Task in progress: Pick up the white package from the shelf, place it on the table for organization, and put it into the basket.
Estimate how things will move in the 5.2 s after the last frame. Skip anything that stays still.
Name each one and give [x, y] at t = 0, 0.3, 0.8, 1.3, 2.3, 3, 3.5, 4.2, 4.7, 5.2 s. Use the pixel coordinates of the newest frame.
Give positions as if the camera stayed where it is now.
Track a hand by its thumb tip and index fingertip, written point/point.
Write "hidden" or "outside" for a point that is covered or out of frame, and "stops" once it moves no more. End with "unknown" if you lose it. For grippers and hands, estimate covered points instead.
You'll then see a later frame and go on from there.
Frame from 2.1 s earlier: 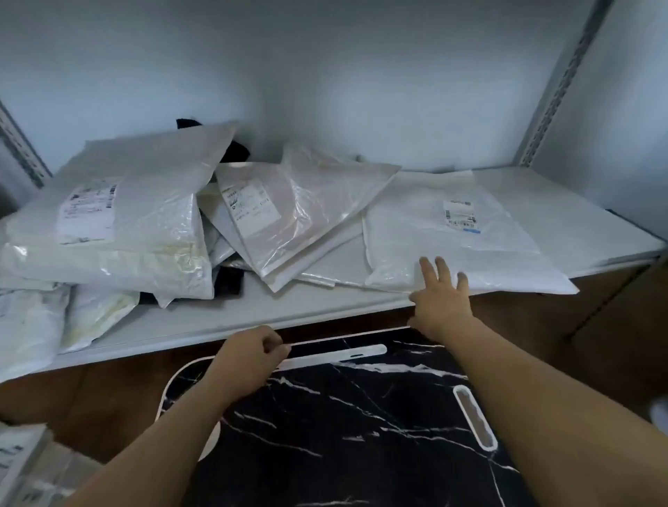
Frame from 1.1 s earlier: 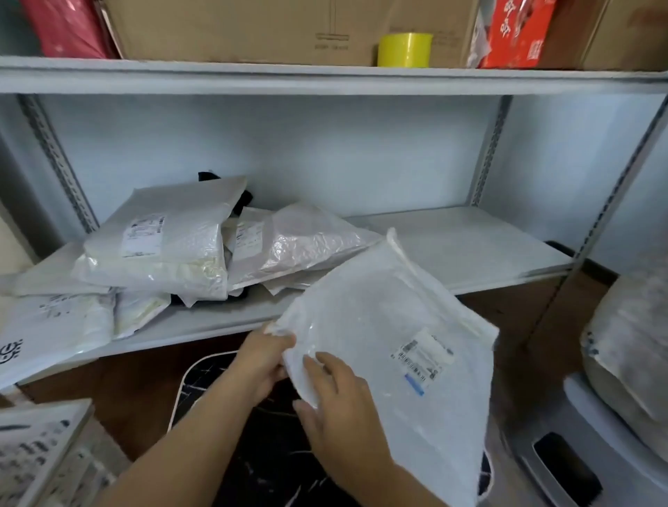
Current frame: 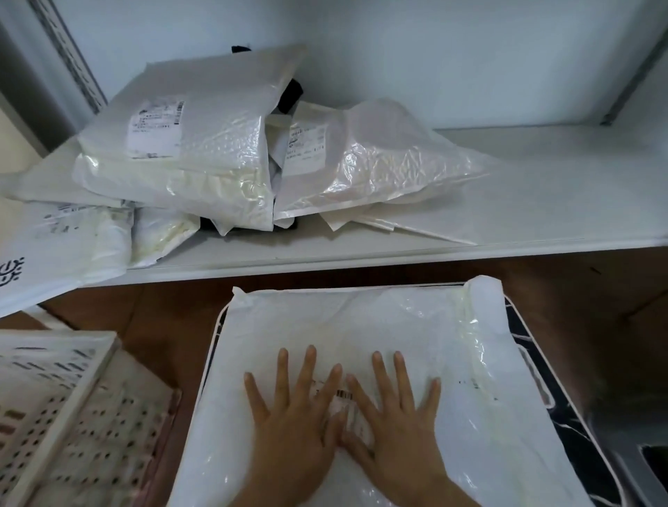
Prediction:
large white mailer with blue-marked label: [371, 402] [370, 402] [368, 400] [366, 395] [365, 397] [371, 397] [371, 396] [367, 401] [374, 414] [362, 414]
left hand: [339, 407]/[333, 369] [331, 410]/[322, 379] [331, 407]/[324, 378] [327, 372]/[314, 335] [330, 377]/[317, 346] [333, 372]/[320, 338] [333, 371]/[322, 335] [329, 370]/[315, 333] [294, 467]/[277, 429] [294, 469]/[278, 426]
right hand: [341, 428]/[353, 377] [337, 432]/[347, 381] [337, 426]/[347, 380] [338, 428]/[347, 378] [320, 351]/[322, 317] [387, 347]/[397, 312] [386, 347]/[397, 314] [375, 343]/[382, 310] [304, 492]/[323, 440] outside/[340, 442]

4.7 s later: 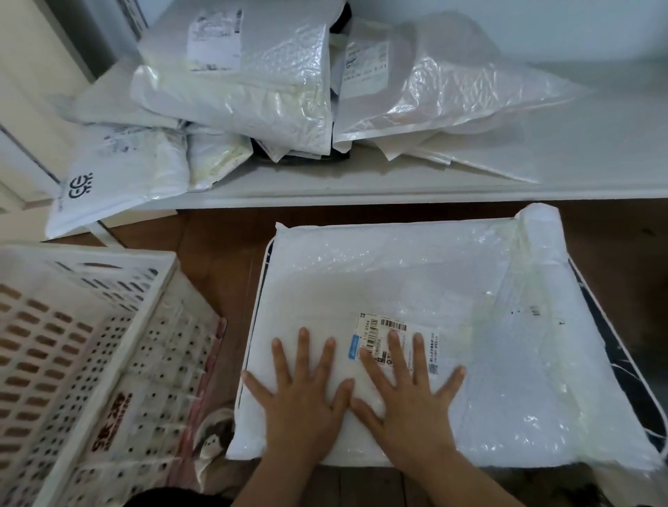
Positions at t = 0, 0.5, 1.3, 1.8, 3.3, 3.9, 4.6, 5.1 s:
large white mailer with blue-marked label: [423, 337] [410, 337] [406, 334] [406, 326] [410, 324] [421, 320] [426, 341] [404, 344]
left hand: [345, 377]/[326, 347] [344, 379]/[326, 345] [466, 366]/[445, 324] [464, 317]/[443, 292] [460, 312]/[445, 285] [381, 275]/[363, 245] [376, 334]/[369, 312] [400, 381]/[369, 357]
right hand: [354, 398]/[369, 360] [377, 413]/[386, 361] [484, 358]/[489, 323] [479, 354]/[489, 324] [461, 262]/[478, 241] [449, 270]/[459, 247] [375, 376]/[382, 338] [426, 385]/[434, 341]

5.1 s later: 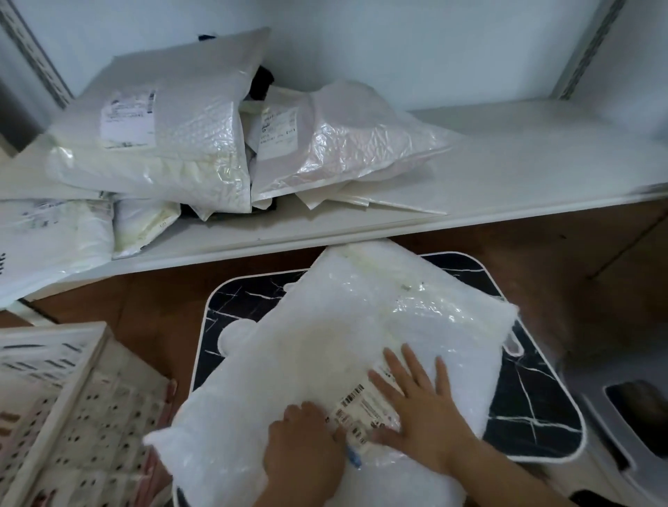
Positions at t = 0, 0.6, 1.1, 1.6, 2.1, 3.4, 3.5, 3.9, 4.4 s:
large white mailer with blue-marked label: [344, 382] [352, 399] [350, 391] [349, 388] [348, 379] [351, 394] [352, 399] [342, 458] outside
left hand: [342, 421]/[313, 401] [350, 394]/[331, 355] [326, 335]/[318, 317] [321, 313]/[309, 303] [334, 306]/[317, 277] [271, 358]/[225, 360] [272, 392]/[233, 404] [218, 445]/[207, 421] unknown
right hand: [367, 420]/[376, 373] [368, 390]/[380, 355] [354, 333]/[361, 306] [358, 305]/[366, 297] [348, 307]/[345, 282] [436, 362]/[472, 373] [435, 387]/[466, 406] [478, 430]/[497, 408] outside

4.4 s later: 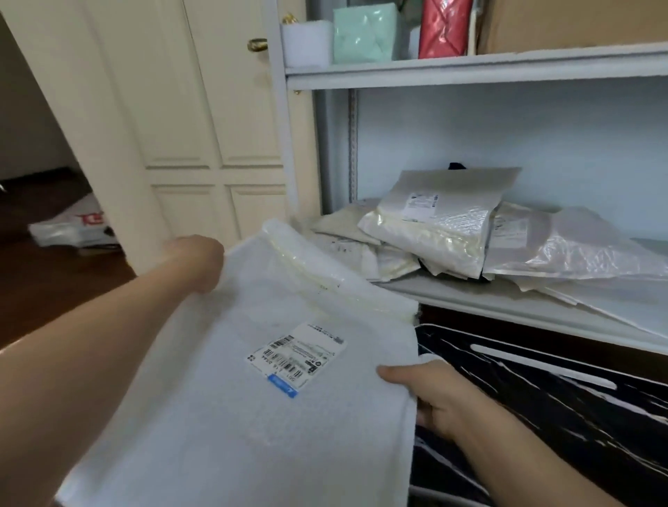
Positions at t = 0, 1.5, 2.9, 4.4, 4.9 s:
large white mailer with blue-marked label: [266, 376] [244, 434] [255, 406] hidden [285, 353]
pinkish-white mailer with yellow-marked label: [569, 246] [569, 246] [569, 246] [587, 289] [506, 435]
left hand: [198, 273]/[204, 266] [246, 427]/[217, 408] [281, 383]/[260, 375] [536, 301]/[554, 289] [422, 424]/[407, 421]
right hand: [375, 379]/[379, 377] [298, 386]/[296, 366] [321, 345]/[322, 337] outside [660, 484]/outside

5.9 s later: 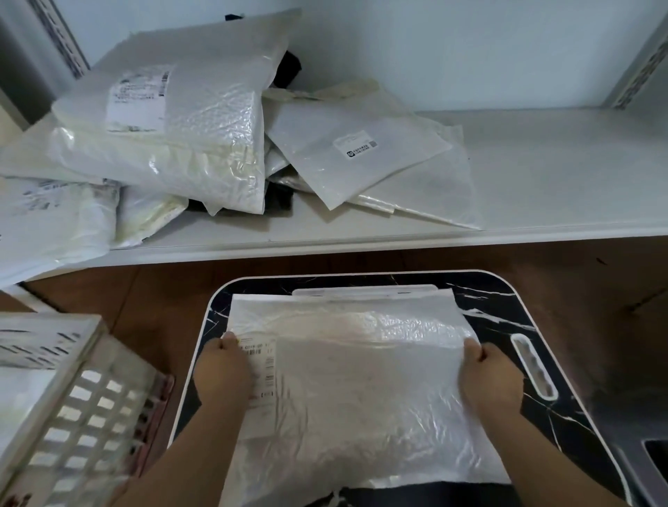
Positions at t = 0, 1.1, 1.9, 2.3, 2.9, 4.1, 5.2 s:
pinkish-white mailer with yellow-marked label: [357, 392] [358, 396] [358, 394] [358, 393] [356, 390] [353, 399] [336, 394]
left hand: [221, 334]/[227, 346] [347, 392]/[337, 351] [349, 392]/[339, 352] [351, 392]/[342, 355] [351, 392]/[342, 357] [349, 395]/[343, 353] [277, 370]/[276, 340]
right hand: [477, 336]/[473, 361] [356, 389]/[365, 350] [356, 392]/[365, 354] [359, 390]/[365, 355] [357, 370]/[352, 339] [381, 443]/[388, 399] [286, 377]/[289, 347]

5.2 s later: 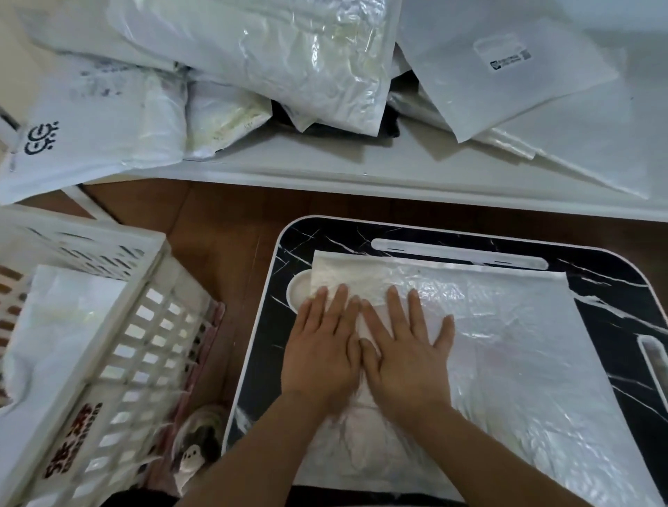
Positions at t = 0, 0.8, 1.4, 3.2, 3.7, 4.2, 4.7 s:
pinkish-white mailer with yellow-marked label: [449, 376] [465, 388] [471, 401] outside outside hidden hidden
puffy white bubble mailer with yellowish tape: [277, 37] [277, 37] [277, 37] [277, 37] [277, 37] [277, 37] outside
left hand: [359, 328]/[355, 292] [379, 302]/[375, 264] [410, 383]/[397, 326] [7, 435]/outside [123, 232]/[120, 249] [336, 45]/[323, 97] [503, 80]/[485, 72]
right hand: [366, 336]/[367, 303] [362, 447]/[389, 365] [519, 434]/[560, 380] [54, 342]/[90, 315] [170, 278]/[214, 260] [569, 231]/[479, 218] outside/[600, 253]

